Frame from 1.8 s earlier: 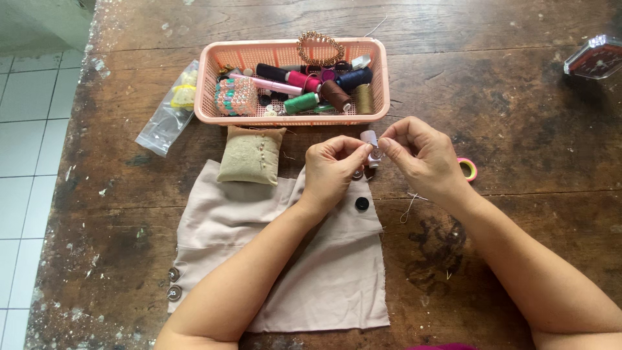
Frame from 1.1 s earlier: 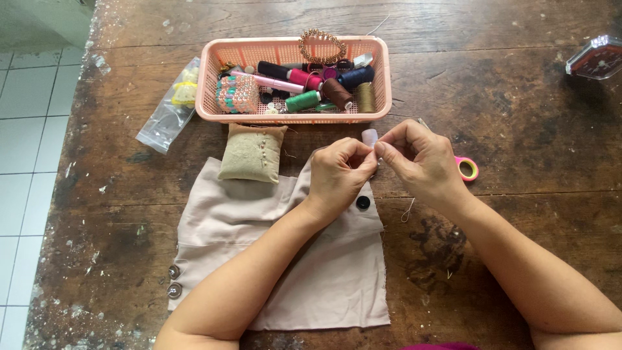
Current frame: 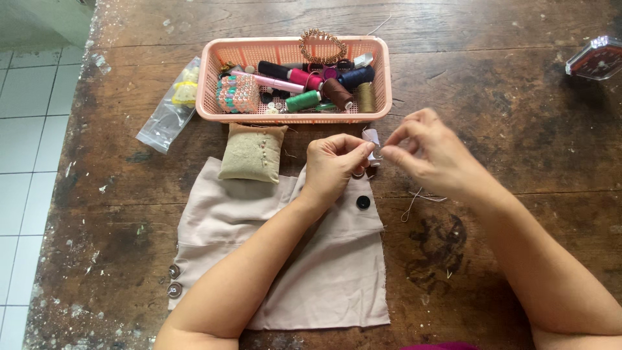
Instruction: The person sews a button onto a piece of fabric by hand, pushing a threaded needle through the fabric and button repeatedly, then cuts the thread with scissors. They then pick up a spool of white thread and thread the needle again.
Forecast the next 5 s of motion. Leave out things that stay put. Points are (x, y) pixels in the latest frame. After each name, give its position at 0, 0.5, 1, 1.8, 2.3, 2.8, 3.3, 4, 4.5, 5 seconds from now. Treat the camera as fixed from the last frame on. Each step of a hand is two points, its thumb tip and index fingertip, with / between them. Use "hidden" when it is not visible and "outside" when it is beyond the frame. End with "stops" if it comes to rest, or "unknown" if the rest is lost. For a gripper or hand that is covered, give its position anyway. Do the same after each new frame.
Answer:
white thread spool: (372, 145) (372, 145) (366, 148) (361, 149) (344, 132) (331, 131) stops
silver needle threader: (378, 156) (408, 163) hidden hidden hidden (411, 148) stops
sewing needle: hidden hidden hidden hidden (330, 116) (307, 100) (299, 95) (316, 101) (328, 106) (338, 111)
strand of white thread: hidden (389, 153) (383, 147) (372, 136) (361, 136) (368, 134) (336, 110) (366, 150) (357, 132) (361, 141)
left hand: (370, 145)/(371, 150) (362, 138)/(365, 138) (361, 135)/(363, 132) (360, 132)/(357, 130) (345, 114)/(346, 113) (327, 100)/(326, 97) (323, 95)/(325, 90) (352, 119)/(351, 119) (343, 110)/(346, 109) (356, 121)/(355, 119)
right hand: (387, 153)/(395, 147) (409, 168)/(420, 163) (434, 157)/(444, 155) (381, 142)/(383, 138) (370, 155)/(376, 151) (387, 156)/(394, 151) (411, 149)/(414, 128) (362, 130)/(360, 124) (364, 133)/(363, 130) (349, 144)/(349, 116)

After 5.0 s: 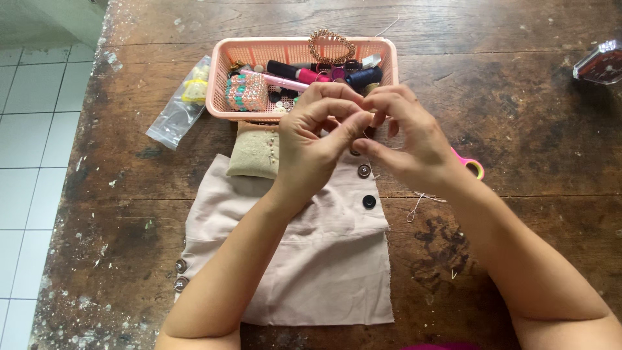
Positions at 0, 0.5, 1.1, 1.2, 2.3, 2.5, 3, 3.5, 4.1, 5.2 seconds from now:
strand of white thread: (370, 140) (375, 149) (399, 149) (398, 137) (415, 114) (430, 112) (454, 109) (449, 115) (461, 107) (466, 114)
left hand: (365, 120)/(364, 118) (371, 136)/(371, 124) (388, 152)/(384, 101) (387, 155)/(385, 101) (353, 135)/(353, 131) (351, 137)/(352, 132) (346, 134)/(347, 131) (346, 143)/(346, 140) (346, 142)/(344, 139) (344, 145)/(340, 146)
right hand: (357, 143)/(358, 116) (369, 132)/(374, 123) (406, 104)/(408, 103) (411, 104)/(413, 102) (531, 62)/(522, 82) (581, 57)/(560, 80) outside/(605, 81) outside/(602, 75) (614, 59)/(588, 58) outside/(609, 54)

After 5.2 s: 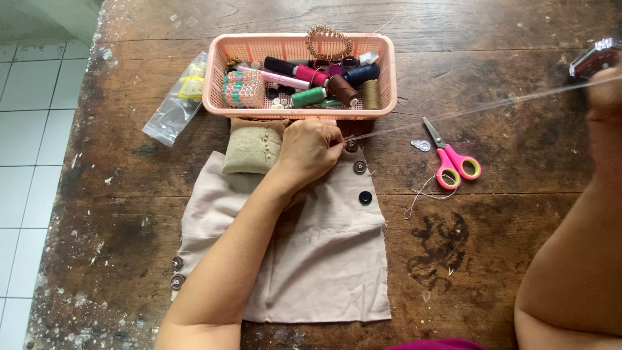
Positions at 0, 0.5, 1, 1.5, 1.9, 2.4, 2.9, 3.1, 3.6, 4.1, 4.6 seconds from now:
white thread spool: (329, 122) (329, 122) (329, 122) (329, 122) (329, 122) (329, 130) (332, 134) (338, 137) stops
sewing needle: hidden hidden (348, 142) hidden hidden hidden hidden hidden (376, 165) (381, 171) (381, 171)
strand of white thread: (465, 111) (413, 139) (348, 144) (366, 128) (386, 138) (464, 90) (456, 115) (401, 141) (362, 145) (397, 140) (395, 139)
left hand: (342, 143)/(338, 144) (338, 142)/(335, 139) (344, 143)/(342, 141) (346, 137)/(343, 135) (334, 133)/(331, 132) (310, 133)/(316, 136) (336, 153)/(338, 141) (340, 151)/(342, 141) (344, 148)/(343, 144) (344, 128)/(343, 123) (343, 124)/(342, 122)
right hand: outside/(607, 51) (473, 89)/(462, 83) (350, 152)/(355, 141) (390, 126)/(391, 124) (454, 103)/(447, 98) (533, 60)/(522, 65) (566, 37)/(552, 44) (451, 94)/(441, 100) (385, 169)/(379, 161) (446, 173)/(468, 175) (471, 165)/(476, 153)

